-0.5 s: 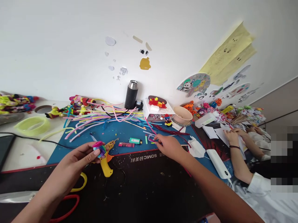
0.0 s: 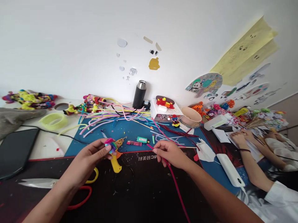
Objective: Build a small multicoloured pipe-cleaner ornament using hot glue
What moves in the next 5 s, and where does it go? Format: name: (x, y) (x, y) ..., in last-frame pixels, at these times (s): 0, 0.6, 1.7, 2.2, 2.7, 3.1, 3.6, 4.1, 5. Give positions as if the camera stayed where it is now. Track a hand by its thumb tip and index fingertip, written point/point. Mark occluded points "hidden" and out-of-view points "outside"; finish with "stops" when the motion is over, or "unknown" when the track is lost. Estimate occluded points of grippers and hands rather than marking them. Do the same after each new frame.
multicoloured pipe-cleaner ornament: (110, 147) (113, 148) (114, 147) (114, 146) (114, 152) (111, 150) hidden hidden (77, 144)
long magenta pipe cleaner: (174, 179) (139, 184) (134, 188) (134, 189) (132, 184) (132, 177) (128, 173) (125, 176) (78, 176)
right hand: (152, 150)/(154, 153) (117, 154)/(122, 156) (116, 152)/(120, 158) (119, 150)/(122, 156) (118, 150)/(121, 156) (115, 149)/(119, 155) (112, 154)/(116, 159) (111, 154)/(113, 160) (119, 161)/(119, 162)

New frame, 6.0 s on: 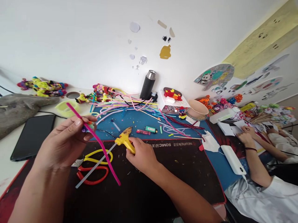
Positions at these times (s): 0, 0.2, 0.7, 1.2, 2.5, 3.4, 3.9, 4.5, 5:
multicoloured pipe-cleaner ornament: (87, 128) (85, 126) (74, 123) (99, 127) hidden hidden hidden hidden hidden
long magenta pipe cleaner: (100, 141) (105, 146) (104, 130) (104, 152) (119, 157) stops
yellow hot glue gun: (124, 138) (128, 137) (141, 131) (148, 128) (152, 107) (147, 115) stops
left hand: (87, 122)/(88, 121) (86, 119)/(84, 119) (75, 112)/(71, 115) (104, 119)/(97, 121) (124, 130)/(118, 136) (124, 130)/(118, 135) (126, 130)/(119, 135) (124, 128)/(118, 135) (124, 128)/(118, 134)
right hand: (128, 150)/(128, 139) (131, 148)/(130, 138) (139, 138)/(138, 133) (141, 136)/(140, 133) (143, 121)/(132, 128) (136, 129)/(135, 143) (136, 129)/(137, 144) stops

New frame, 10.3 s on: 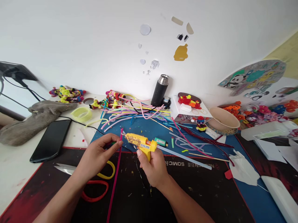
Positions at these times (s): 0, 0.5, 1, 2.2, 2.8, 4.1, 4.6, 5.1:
long magenta pipe cleaner: (116, 176) (116, 176) (115, 176) hidden (115, 170) hidden (112, 171) (113, 170)
yellow hot glue gun: (144, 145) (143, 145) (142, 145) (142, 145) (165, 157) (156, 126) (150, 143) (147, 144)
right hand: (138, 150)/(142, 162) (137, 151)/(143, 164) (136, 152)/(142, 164) (135, 150)/(136, 157) (156, 160)/(152, 158) (151, 129)/(150, 132) (148, 148)/(152, 140) (145, 151)/(149, 142)

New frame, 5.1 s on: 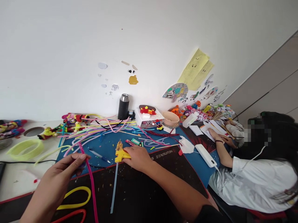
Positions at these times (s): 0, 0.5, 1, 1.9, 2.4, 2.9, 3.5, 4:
multicoloured pipe-cleaner ornament: hidden (95, 165) (106, 171) (116, 171) (114, 161) (109, 150) stops
long magenta pipe cleaner: (92, 183) (101, 187) (105, 196) (110, 195) (119, 185) (124, 185) (140, 177) (136, 182)
left hand: (89, 155)/(88, 157) (103, 155)/(97, 160) (113, 158)/(110, 164) (120, 160)/(119, 167) (117, 156)/(117, 157) (112, 150)/(111, 144) (108, 154)/(109, 144) (106, 156)/(108, 144)
right hand: (121, 161)/(123, 152) (114, 156)/(113, 156) (113, 158)/(109, 160) (118, 159)/(116, 162) (123, 150)/(123, 154) (121, 154)/(122, 157) (112, 159)/(118, 162) (110, 157)/(115, 162)

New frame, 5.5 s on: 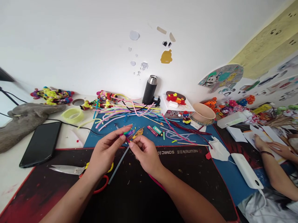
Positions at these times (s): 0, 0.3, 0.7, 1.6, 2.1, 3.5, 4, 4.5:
multicoloured pipe-cleaner ornament: (129, 133) (129, 134) (129, 134) (130, 135) (130, 136) (134, 142) (134, 142) (132, 144)
long magenta pipe cleaner: (152, 178) (152, 177) (151, 178) (151, 181) (150, 176) (154, 172) (155, 172) (154, 175)
left hand: (127, 135)/(129, 128) (126, 135)/(129, 128) (127, 133)/(128, 127) (128, 134)/(129, 128) (127, 133)/(128, 128) (132, 141)/(134, 133) (132, 142)/(133, 132) (131, 144)/(133, 135)
right hand: (128, 142)/(133, 148) (128, 142)/(132, 148) (127, 144)/(131, 148) (127, 145)/(131, 150) (127, 142)/(132, 147) (133, 146)/(130, 148) (135, 146)/(132, 148) (137, 146)/(133, 152)

